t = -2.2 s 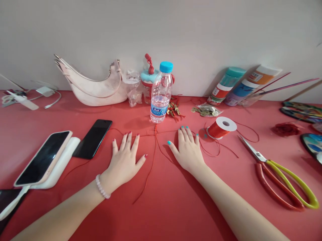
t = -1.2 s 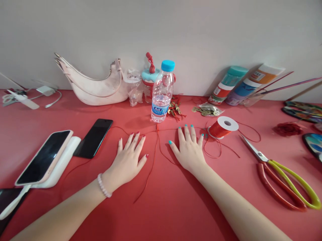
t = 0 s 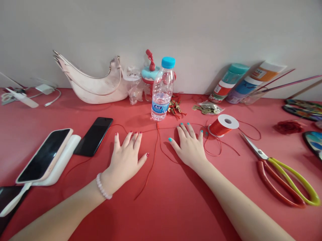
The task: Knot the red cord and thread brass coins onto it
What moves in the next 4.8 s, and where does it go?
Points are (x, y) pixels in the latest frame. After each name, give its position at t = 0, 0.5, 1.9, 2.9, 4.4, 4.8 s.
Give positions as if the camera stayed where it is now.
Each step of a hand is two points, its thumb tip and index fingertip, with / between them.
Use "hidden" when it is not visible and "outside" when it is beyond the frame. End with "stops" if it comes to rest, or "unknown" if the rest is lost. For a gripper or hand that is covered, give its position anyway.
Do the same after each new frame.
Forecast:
red knotted cord: (158, 137) (158, 137) (153, 142) (157, 138) (152, 143) (153, 143)
left hand: (144, 152)/(142, 134) (145, 152)/(139, 133) (151, 160)/(156, 145) (154, 183)/(159, 178) (155, 189)/(152, 187) (156, 187)/(154, 184)
right hand: (171, 137)/(177, 128) (173, 136)/(178, 127) (160, 166)/(153, 166) (165, 154)/(156, 142) (186, 135)/(186, 128) (185, 135)/(187, 127)

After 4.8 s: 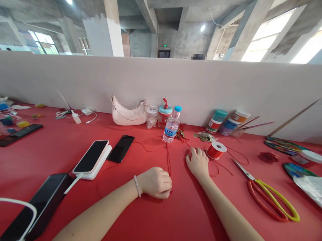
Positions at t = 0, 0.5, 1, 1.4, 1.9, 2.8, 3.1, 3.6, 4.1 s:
red knotted cord: (168, 155) (168, 156) (168, 156) (169, 157) (168, 159) (167, 160) stops
left hand: (169, 191)/(167, 191) (169, 186)/(169, 184) (171, 178)/(173, 170) (171, 180)/(171, 162) (175, 197)/(179, 179) (136, 157)/(131, 165) (117, 162)/(118, 160) (110, 166)/(113, 166) (133, 159)/(136, 154)
right hand: (190, 155)/(191, 149) (188, 157)/(184, 152) (193, 168)/(196, 160) (210, 183)/(209, 183) (191, 185)/(184, 180) (181, 169)/(177, 165) (183, 172)/(178, 169) (181, 176)/(176, 174) (181, 177)/(176, 175)

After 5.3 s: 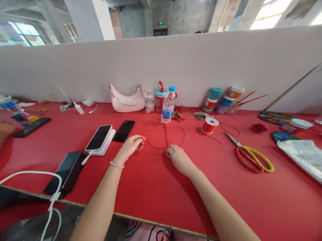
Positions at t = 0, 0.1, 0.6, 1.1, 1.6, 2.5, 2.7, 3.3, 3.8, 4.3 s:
left hand: (143, 139)/(145, 140) (145, 140)/(146, 143) (151, 143)/(153, 147) (151, 146)/(152, 151) (150, 149)/(153, 149) (148, 156)/(149, 159) (150, 156)/(151, 157) (156, 153)/(157, 154) (157, 151)/(160, 149) (155, 150)/(158, 146)
right hand: (170, 153)/(167, 156) (171, 152)/(168, 155) (174, 148)/(172, 149) (174, 148)/(172, 149) (174, 147)/(173, 148) (174, 147)/(173, 148) (174, 148)/(172, 149) (172, 150)/(170, 153) (174, 148)/(170, 143) (174, 148)/(171, 140)

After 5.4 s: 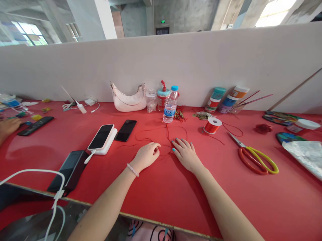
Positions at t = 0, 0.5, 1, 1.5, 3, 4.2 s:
right hand: (174, 149)/(172, 142) (185, 146)/(181, 144) (185, 146)/(181, 145) (185, 146)/(181, 143) (179, 147)/(174, 141) (182, 145)/(176, 141)

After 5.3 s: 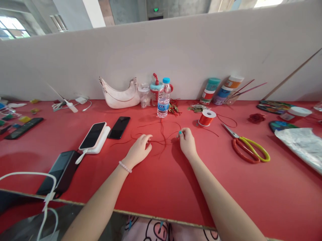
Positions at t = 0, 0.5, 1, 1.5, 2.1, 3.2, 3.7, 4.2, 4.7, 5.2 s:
left hand: (150, 144)/(153, 137) (143, 141)/(131, 134) (140, 140)/(130, 132) (156, 143)/(151, 132) (157, 128)/(149, 119) (159, 131)/(157, 123) (158, 131)/(155, 122) (159, 131)/(160, 122) (159, 131)/(160, 122) (159, 130)/(157, 123)
right hand: (181, 133)/(180, 133) (213, 131)/(221, 125) (181, 136)/(187, 129) (178, 138)/(183, 129) (171, 130)/(179, 120) (166, 131)/(169, 123) stops

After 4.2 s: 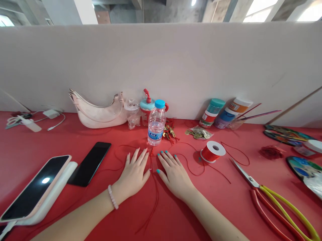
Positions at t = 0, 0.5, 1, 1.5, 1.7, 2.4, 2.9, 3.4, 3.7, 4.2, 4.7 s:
left hand: (148, 168)/(150, 153) (148, 168)/(150, 154) (149, 168)/(146, 154) (148, 167)/(143, 154) (147, 167)/(145, 153) (150, 169)/(154, 154) stops

